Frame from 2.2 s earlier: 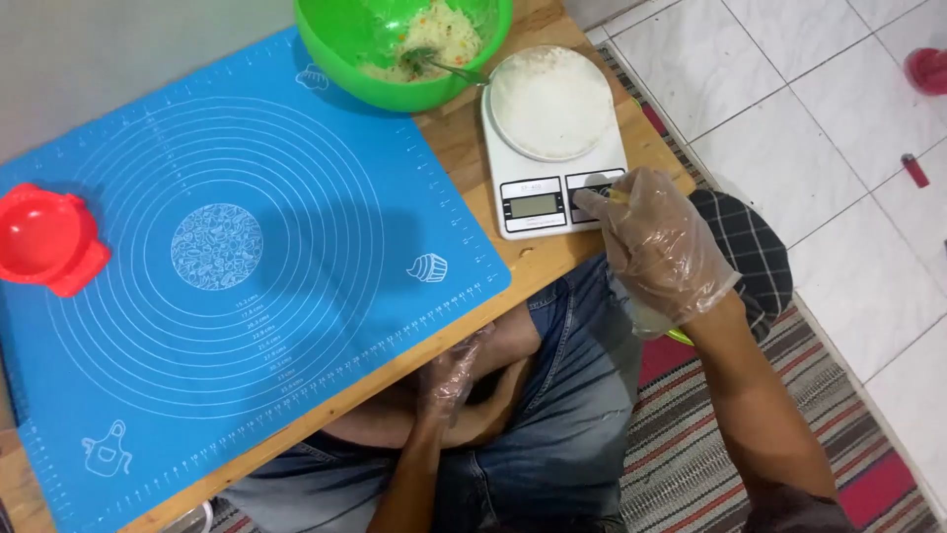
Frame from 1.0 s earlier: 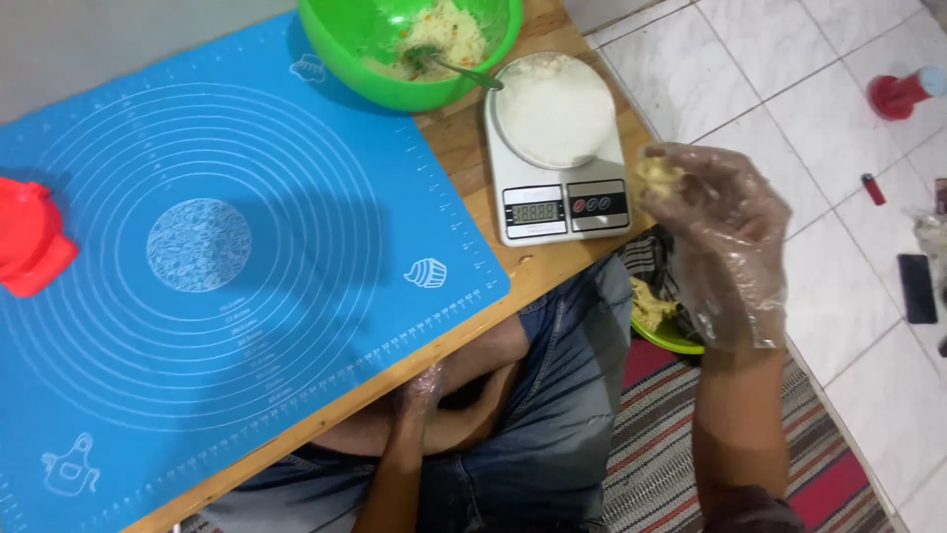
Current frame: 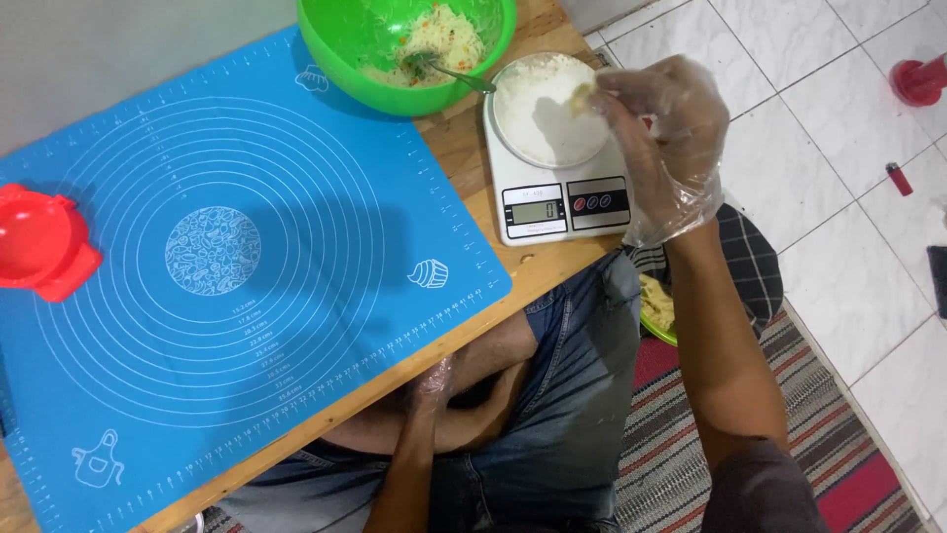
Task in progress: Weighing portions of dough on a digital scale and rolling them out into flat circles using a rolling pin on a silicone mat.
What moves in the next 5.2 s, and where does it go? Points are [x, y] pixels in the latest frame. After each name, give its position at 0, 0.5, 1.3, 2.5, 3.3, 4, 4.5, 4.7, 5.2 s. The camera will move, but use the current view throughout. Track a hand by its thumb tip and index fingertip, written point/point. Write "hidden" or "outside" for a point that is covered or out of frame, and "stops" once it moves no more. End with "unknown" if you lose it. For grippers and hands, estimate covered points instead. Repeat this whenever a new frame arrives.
large pale yellow dough piece: [582, 99] [552, 133] stops
left hand: [448, 361]/[433, 336] [461, 362]/[447, 336] [672, 266]/[670, 273] [671, 288]/[671, 299] [668, 303]/[667, 302] [656, 302]/[661, 300] [664, 296]/[665, 301] [667, 293]/[663, 296] [669, 298]/[656, 300]
right hand: [593, 94]/[603, 90] [711, 220]/[720, 220] [658, 288]/[654, 281] [712, 303]/[709, 308] [567, 112]/[577, 102] [671, 84]/[678, 64] [677, 324]/[661, 304] [664, 312]/[656, 304] [665, 304]/[667, 300]

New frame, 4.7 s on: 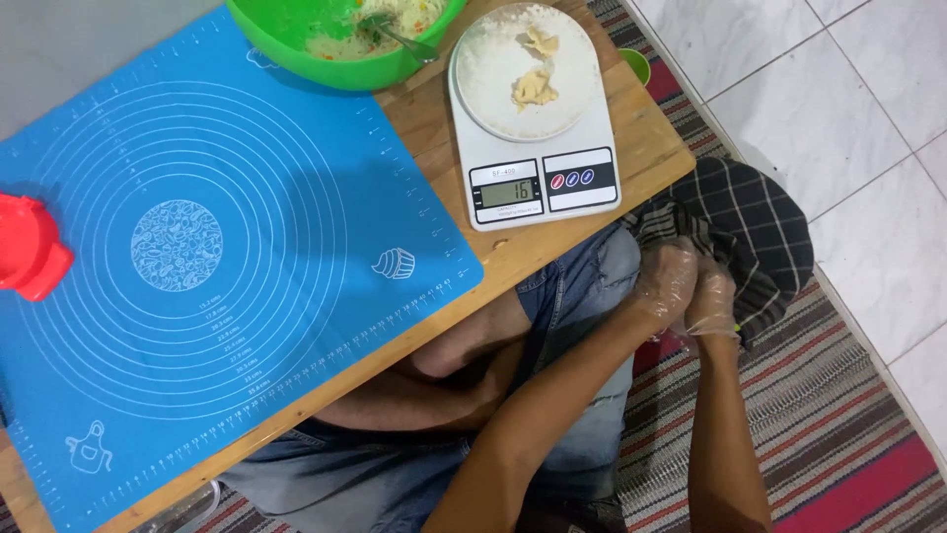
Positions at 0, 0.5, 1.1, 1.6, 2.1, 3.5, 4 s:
tiny pale yellow dough piece: hidden hidden [825, 177] [540, 25] [503, 47] stops
left hand: [689, 257]/[685, 260] [690, 262]/[677, 264] [656, 241]/[649, 249] [667, 266]/[668, 269] [670, 274]/[669, 269] [676, 257]/[677, 258] [672, 280]/[667, 276]
right hand: [681, 278]/[673, 269] [683, 269]/[686, 265] [818, 166]/[844, 175] [541, 48]/[540, 28] [552, 26]/[535, 7] [684, 262]/[688, 262] [831, 224]/[837, 227]

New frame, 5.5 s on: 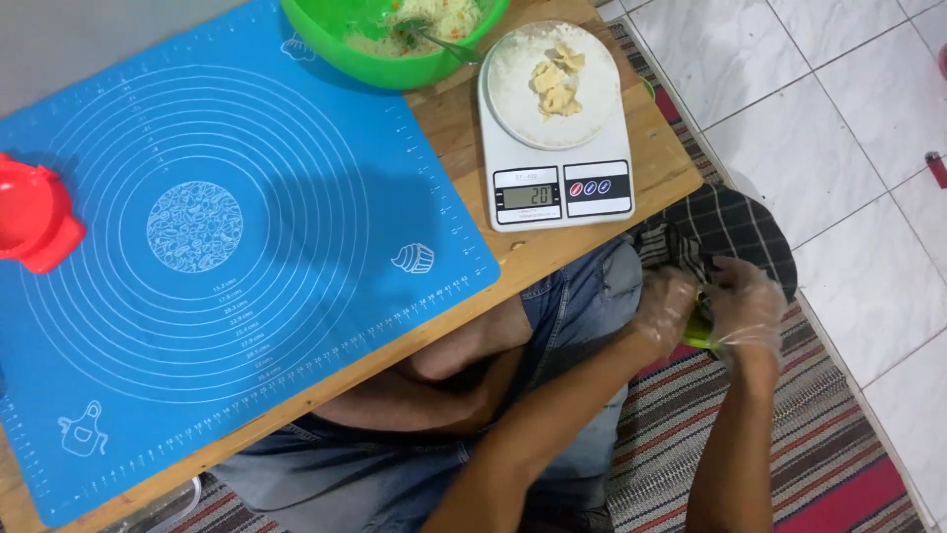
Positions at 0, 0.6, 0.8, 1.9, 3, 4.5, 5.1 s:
large pale yellow dough piece: [558, 101] [558, 101] [558, 101] [558, 101] [524, 66] hidden [26, 144]
black checked cloth: [728, 237] [719, 215] [721, 218] [700, 240] [654, 248] stops
left hand: [671, 302]/[670, 291] [647, 209]/[645, 212] [658, 211]/[661, 218] [657, 295]/[653, 293] outside/[488, 386] outside outside
right hand: [714, 294]/[721, 267] [699, 261]/[705, 260] [718, 258]/[713, 269] [752, 338]/[750, 339] [547, 92]/[506, 46] outside [53, 169]/outside

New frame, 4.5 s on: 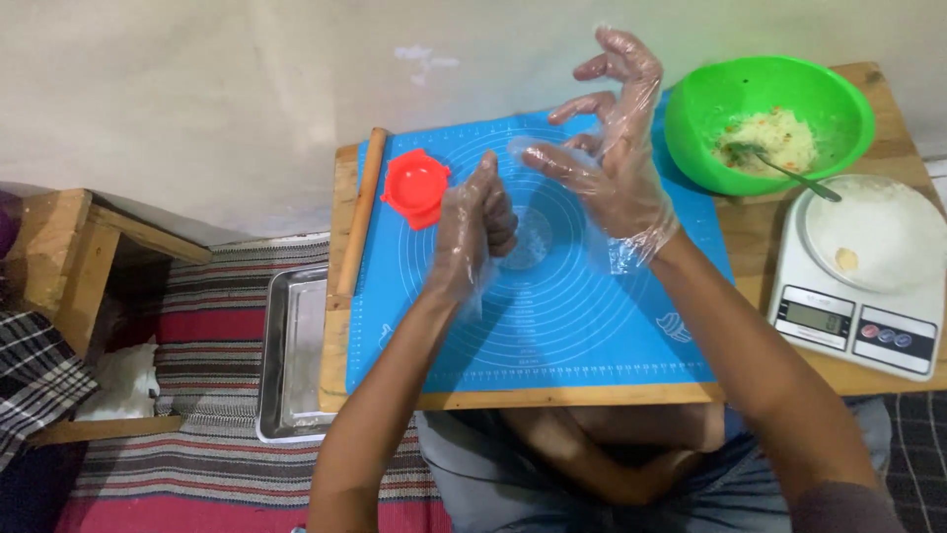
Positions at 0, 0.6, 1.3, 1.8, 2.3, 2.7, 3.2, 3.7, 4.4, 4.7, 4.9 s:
large pale yellow dough piece: hidden [505, 194] [538, 185] [534, 183] [527, 185] [494, 211] hidden hidden [527, 194] [543, 192] [573, 194]
left hand: [480, 152]/[473, 208] [506, 163]/[516, 123] [512, 172]/[494, 131] [534, 179]/[516, 154] [523, 187]/[516, 164] [487, 178]/[490, 210] [609, 284]/[599, 280] [595, 283]/[591, 263] [523, 185]/[528, 144] [460, 193]/[487, 119] [434, 199]/[447, 115]
right hand: [521, 161]/[612, 31] [507, 200]/[508, 155] [533, 201]/[522, 157] [540, 162]/[525, 163] [553, 163]/[550, 152] [573, 177]/[587, 85] [560, 158]/[607, 96] [568, 154]/[595, 119] [523, 205]/[527, 178] [537, 189]/[531, 151] [574, 174]/[561, 182]

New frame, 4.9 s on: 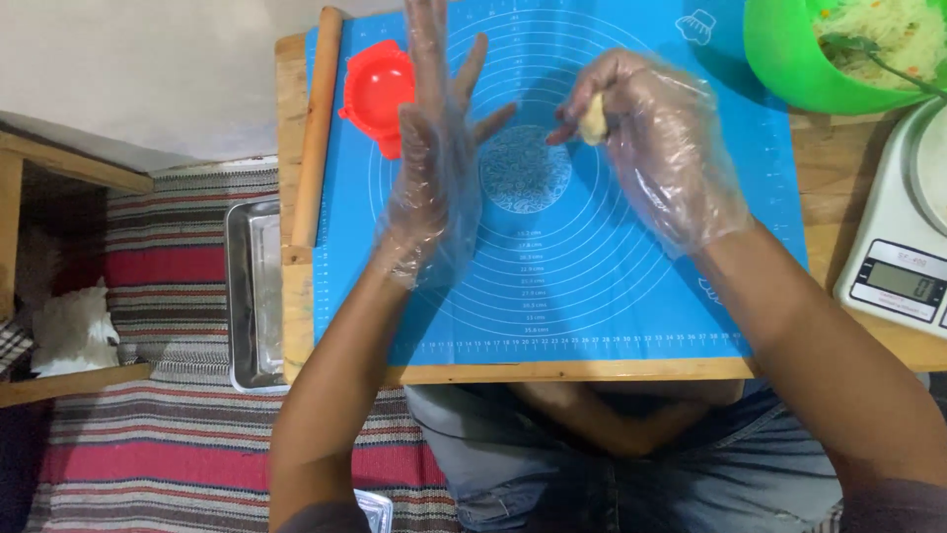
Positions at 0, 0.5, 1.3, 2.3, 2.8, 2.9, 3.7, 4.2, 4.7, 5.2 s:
large pale yellow dough piece: [593, 118] [577, 116] [553, 113] [537, 109] [531, 108] [529, 115] [526, 110] [540, 94] [552, 104] [538, 115]
left hand: [402, 146]/[416, 2] [340, 105]/[312, 13] [489, 76]/[494, 63] [514, 117]/[524, 88] [534, 132]/[536, 88] [536, 139]/[536, 97] [511, 96]/[513, 88] [535, 127]/[521, 82] [525, 110]/[526, 68] [531, 117]/[530, 114]
right hand: [606, 98]/[589, 112] [465, 244]/[472, 196] [543, 142]/[563, 80] [547, 122]/[550, 90] [544, 133]/[568, 104] [541, 129]/[560, 111] [541, 134]/[546, 99] [559, 108]/[556, 85] [567, 96]/[561, 84] [552, 108]/[550, 102]

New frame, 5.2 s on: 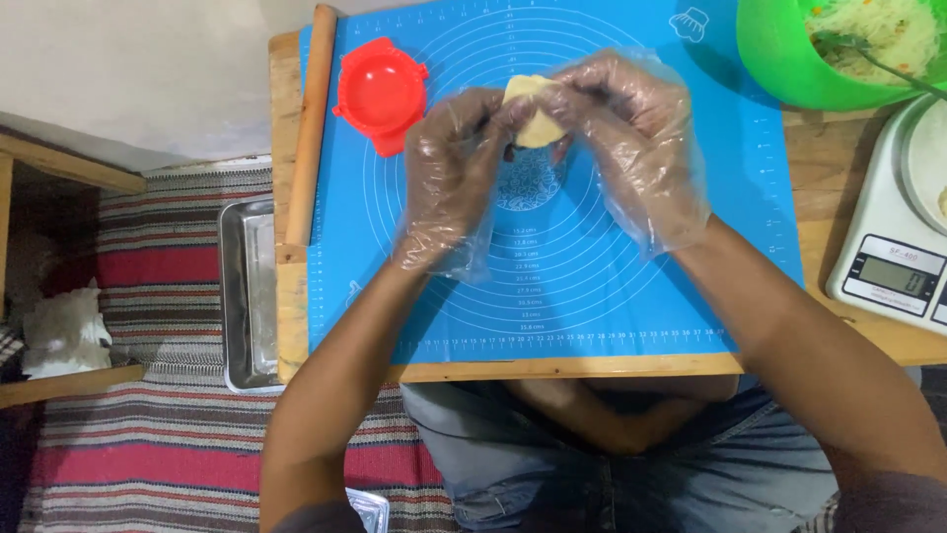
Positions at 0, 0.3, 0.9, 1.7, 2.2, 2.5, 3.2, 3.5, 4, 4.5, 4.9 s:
large pale yellow dough piece: [533, 111] [540, 107] [548, 111] [532, 96] [553, 115] [530, 123] [542, 117] [549, 116] [560, 121] stops
left hand: [526, 112]/[525, 110] [545, 139]/[529, 107] [532, 133]/[518, 103] [527, 111]/[520, 90] [537, 114]/[540, 112] [514, 99]/[513, 101] [530, 117]/[528, 109] [554, 145]/[539, 117] [546, 129]/[540, 108] [550, 138]/[533, 144] [553, 145]/[548, 137]
right hand: [546, 103]/[545, 98] [565, 97]/[554, 95] [544, 101]/[548, 115] [549, 112]/[552, 91] [566, 87]/[553, 99] [529, 140]/[537, 119] [551, 104]/[550, 111] [564, 95]/[558, 106] [572, 84]/[565, 87] [548, 114]/[559, 112] [560, 90]/[573, 120]

